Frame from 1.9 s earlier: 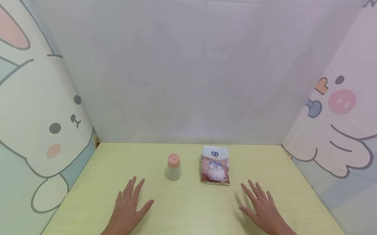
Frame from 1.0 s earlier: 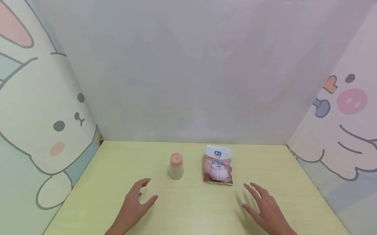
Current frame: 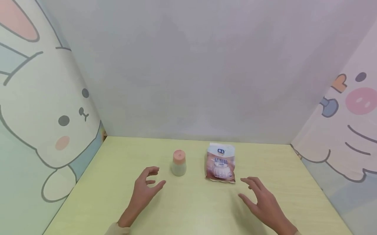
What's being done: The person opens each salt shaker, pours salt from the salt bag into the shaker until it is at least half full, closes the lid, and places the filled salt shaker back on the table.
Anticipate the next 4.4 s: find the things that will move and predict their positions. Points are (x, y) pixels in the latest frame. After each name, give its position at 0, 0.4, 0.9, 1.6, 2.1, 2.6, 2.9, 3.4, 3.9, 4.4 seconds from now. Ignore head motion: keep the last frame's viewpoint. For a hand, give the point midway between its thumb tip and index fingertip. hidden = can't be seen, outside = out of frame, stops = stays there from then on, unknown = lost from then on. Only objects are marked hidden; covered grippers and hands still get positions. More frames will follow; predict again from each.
left hand: (161, 177) (162, 174) (165, 169) (168, 167) (173, 165) (176, 163) (178, 163) stops
right hand: (242, 190) (237, 185) (230, 179) (220, 173) (211, 168) (207, 165) (201, 163) (190, 159) (177, 157) (173, 158)

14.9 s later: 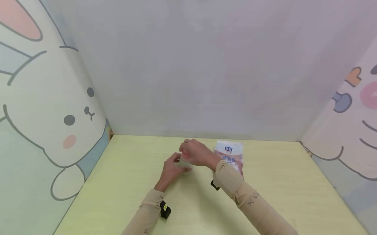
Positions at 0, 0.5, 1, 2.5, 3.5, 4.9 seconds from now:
pink salt shaker lid: (186, 154) (189, 156) (194, 157) (223, 166) (236, 179) (250, 195)
right hand: (185, 157) (189, 157) (194, 157) (222, 168) (235, 181) (248, 197)

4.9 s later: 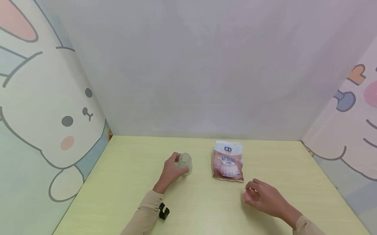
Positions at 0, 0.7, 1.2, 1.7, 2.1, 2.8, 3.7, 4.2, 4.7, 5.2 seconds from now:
pink salt shaker lid: (250, 196) (261, 197) (267, 202) (267, 203) (269, 204) (270, 205) (274, 206) stops
left hand: (185, 165) (185, 165) (186, 165) (186, 165) (185, 165) (185, 164) (192, 155) (201, 149) (207, 146) (214, 146)
right hand: (247, 198) (260, 198) (265, 204) (267, 206) (269, 206) (270, 208) (270, 198) (266, 191) (262, 184) (253, 184)

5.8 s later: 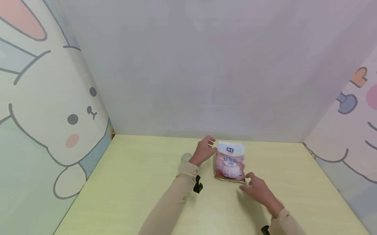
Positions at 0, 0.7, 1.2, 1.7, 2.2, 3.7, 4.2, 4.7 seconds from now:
pink and white salt bag: (230, 162) (229, 162) (230, 162) (231, 162) (231, 163) (233, 172) (233, 176) (231, 173)
left hand: (216, 146) (220, 144) (221, 143) (226, 143) (228, 148) (233, 161) (234, 167) (229, 164)

